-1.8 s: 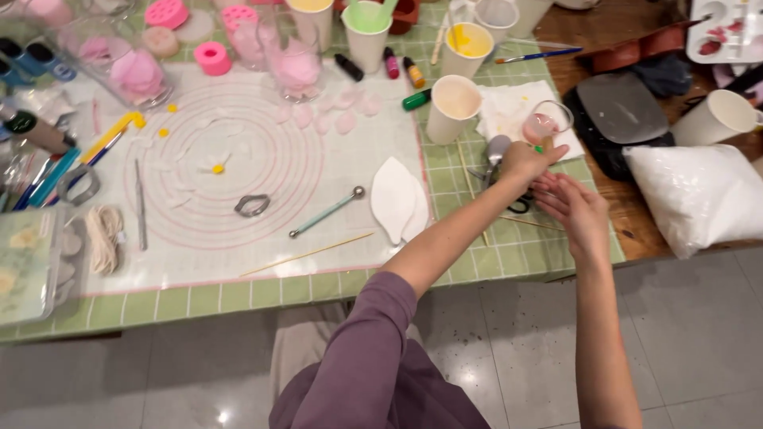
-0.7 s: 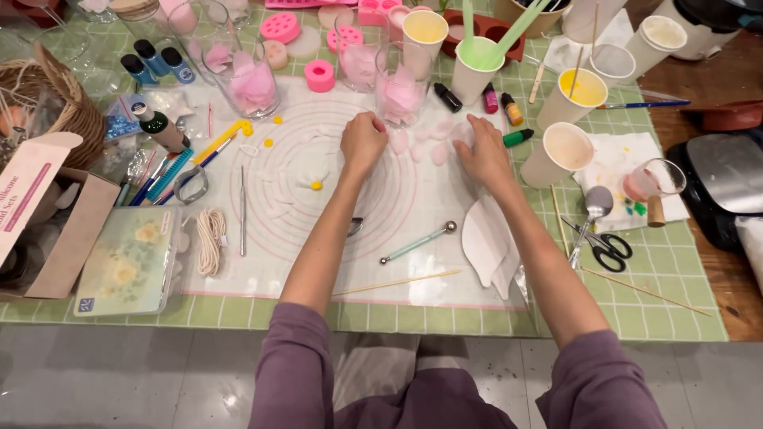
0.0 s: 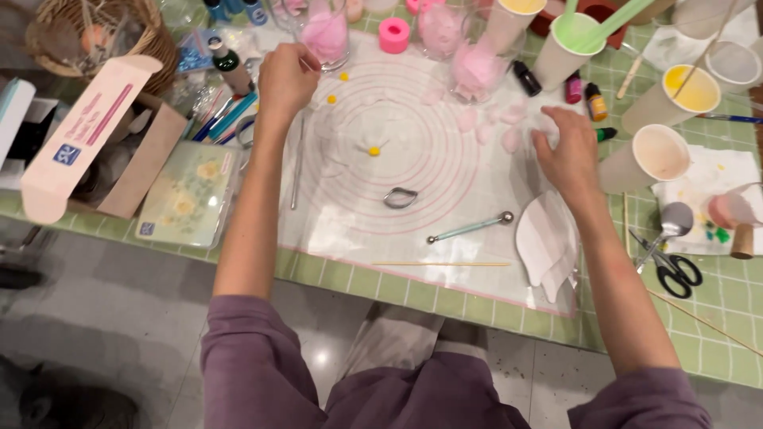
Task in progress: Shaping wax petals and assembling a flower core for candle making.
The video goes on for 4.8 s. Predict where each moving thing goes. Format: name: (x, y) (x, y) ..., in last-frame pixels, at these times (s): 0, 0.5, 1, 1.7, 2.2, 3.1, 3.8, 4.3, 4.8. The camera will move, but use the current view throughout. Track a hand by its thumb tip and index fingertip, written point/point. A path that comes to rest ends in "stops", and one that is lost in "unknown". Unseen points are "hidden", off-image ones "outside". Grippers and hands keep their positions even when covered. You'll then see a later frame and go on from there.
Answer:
small yellow wax flower core: (374, 151) (382, 149) (407, 136) (517, 214) (512, 214) (481, 146) (483, 158) (481, 162) (478, 162)
translucent white wax petals: (370, 145) hidden hidden (526, 210) (514, 210) (488, 147) (489, 159) (486, 162) (483, 164)
left hand: (315, 74)/(317, 67) (380, 159)/(379, 143) (404, 142)/(405, 132) (498, 217)/(498, 198) (505, 222)/(503, 212) (416, 128)/(413, 121) (480, 136)/(476, 132) (481, 139)/(478, 135) (483, 142)/(487, 135)
right hand: (535, 135)/(545, 111) (521, 211)/(518, 198) (492, 216)/(474, 213) (530, 219)/(519, 207) (515, 225)/(514, 206) (497, 149)/(486, 148) (497, 159)/(487, 159) (494, 160)/(480, 159) (492, 161)/(478, 161)

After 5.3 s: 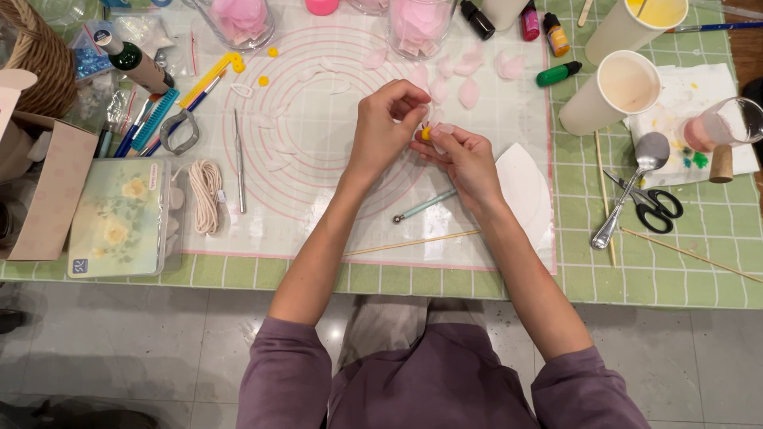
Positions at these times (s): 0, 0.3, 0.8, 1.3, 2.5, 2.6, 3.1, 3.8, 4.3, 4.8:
left hand: (423, 109)/(426, 100) (423, 108)/(424, 101) (425, 110)/(427, 103) (426, 111)/(428, 104) (428, 105)/(429, 104) (428, 104)/(429, 104) (429, 104)/(430, 103) (428, 105)/(430, 103) (424, 101)/(425, 99) (407, 94)/(410, 92)
right hand: (438, 131)/(424, 132) (439, 131)/(424, 131) (439, 132)/(424, 132) (439, 132)/(425, 131) (472, 109)/(439, 127) (471, 109)/(440, 127) (453, 118)/(432, 124) (442, 131)/(432, 127) (439, 132)/(429, 124) (439, 130)/(435, 130)

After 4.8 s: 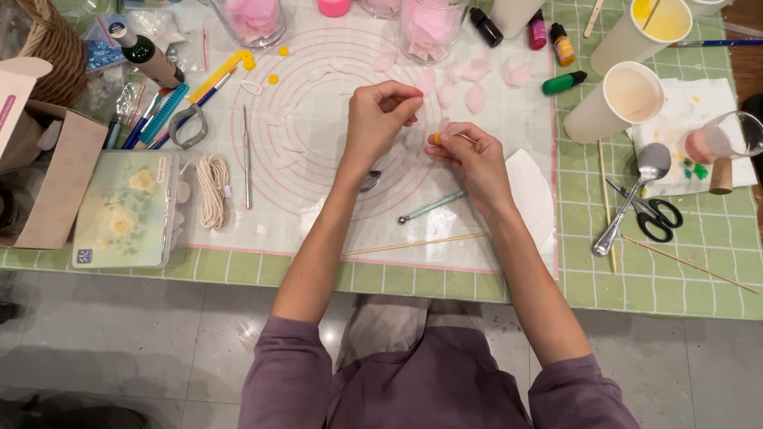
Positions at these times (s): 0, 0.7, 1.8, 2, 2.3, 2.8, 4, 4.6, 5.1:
translucent white wax petals: (446, 135) (443, 125) (447, 121) (447, 121) (449, 120) (449, 120) (438, 125) stops
left hand: (417, 97)/(419, 96) (429, 107)/(429, 107) (434, 107)/(435, 99) (434, 106)/(431, 100) (435, 106)/(432, 102) (436, 105)/(434, 100) (431, 119)/(424, 121) (427, 114)/(425, 121) (427, 110)/(426, 118)
right hand: (446, 134)/(442, 134) (448, 130)/(439, 130) (447, 132)/(438, 132) (448, 131)/(440, 128) (449, 129)/(441, 126) (449, 129)/(441, 127) (431, 140)/(432, 129) (432, 138)/(432, 129) (438, 137)/(435, 126)

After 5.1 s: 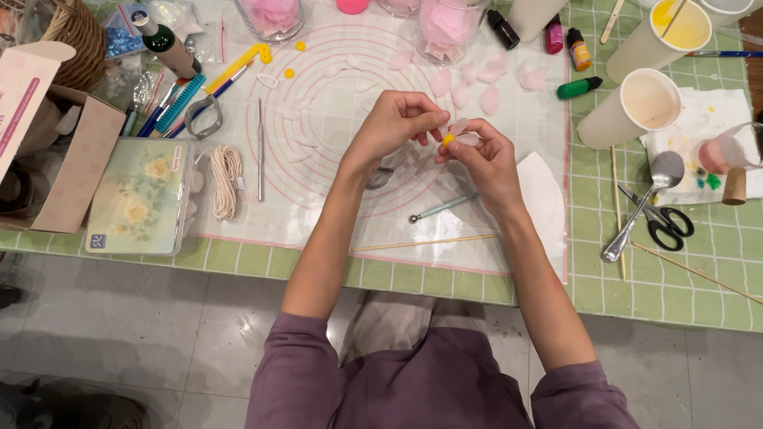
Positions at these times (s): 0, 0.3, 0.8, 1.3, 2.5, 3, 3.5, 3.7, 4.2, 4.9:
small yellow wax flower core: (448, 139) (444, 142) (445, 136) (449, 131) (442, 143) (399, 135) (404, 131) (406, 130) (411, 126) (411, 126)
translucent white wax petals: (452, 129) (456, 129) (425, 92) (419, 83) (357, 51) (396, 62) (446, 100) (470, 105) (651, 103) outside
left hand: (445, 116)/(443, 124) (450, 122)/(447, 124) (427, 95)/(427, 93) (422, 96)/(423, 74) (362, 59)/(364, 51) (391, 64)/(401, 73) (446, 100)/(444, 104) (468, 104)/(469, 99) (643, 96)/(641, 89) outside
right hand: (454, 143)/(451, 132) (451, 144)/(448, 130) (447, 145)/(445, 133) (451, 138)/(449, 127) (438, 151)/(441, 151) (410, 144)/(413, 141) (456, 109)/(448, 98) (475, 117)/(474, 106) (646, 108)/(632, 97) outside

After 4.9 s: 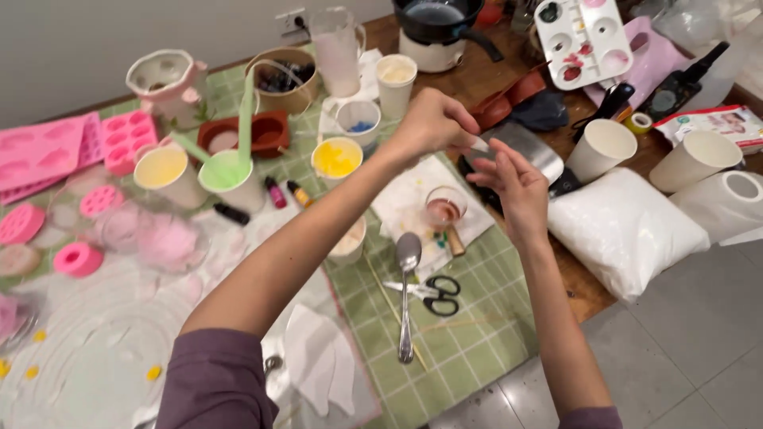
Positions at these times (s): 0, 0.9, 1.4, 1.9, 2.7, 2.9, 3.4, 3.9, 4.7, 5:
small yellow wax flower core: (154, 373) (154, 373) (154, 373) (154, 373) (154, 373) (154, 373) (154, 373) (179, 355) (220, 326) (221, 321)
white paper cup with pale peach wax: (347, 241) (347, 241) (347, 241) (347, 241) (379, 184) (395, 144) (384, 158) stops
left hand: (471, 133)/(471, 127) outside (333, 168)/(331, 161) (175, 322)/(180, 309) (168, 315)/(178, 306) (172, 301)/(179, 293) (129, 306)/(134, 300) (169, 360)/(174, 347) (213, 323)/(207, 306) (192, 322)/(205, 311)
right hand: (501, 157)/(491, 145) (504, 180)/(495, 176) (503, 172)/(496, 172) (354, 257)/(379, 202) (367, 201)/(392, 172) (382, 163)/(423, 130) (400, 163)/(443, 127) (333, 273)/(332, 278) (224, 335)/(213, 315) (227, 324)/(221, 308)

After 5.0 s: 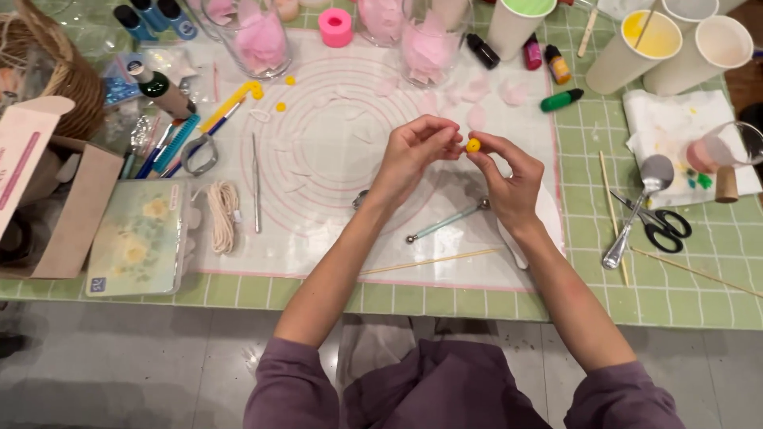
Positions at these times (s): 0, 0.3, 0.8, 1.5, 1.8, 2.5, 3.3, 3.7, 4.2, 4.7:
small yellow wax flower core: (473, 145) (472, 145) (464, 148) (463, 158) (464, 159) (472, 155) (470, 159) stops
left hand: (448, 133)/(457, 130) (459, 150)/(469, 148) (455, 150)/(463, 152) (452, 154)/(461, 160) (454, 155)/(462, 162) (458, 153)/(467, 157) (458, 153)/(469, 158) (457, 153)/(467, 160) stops
right hand: (471, 152)/(476, 134) (473, 152)/(475, 133) (467, 157)/(468, 133) (462, 161)/(463, 144) (464, 162)/(465, 145) (468, 160)/(470, 140) (467, 163)/(471, 143) (465, 164)/(469, 141) stops

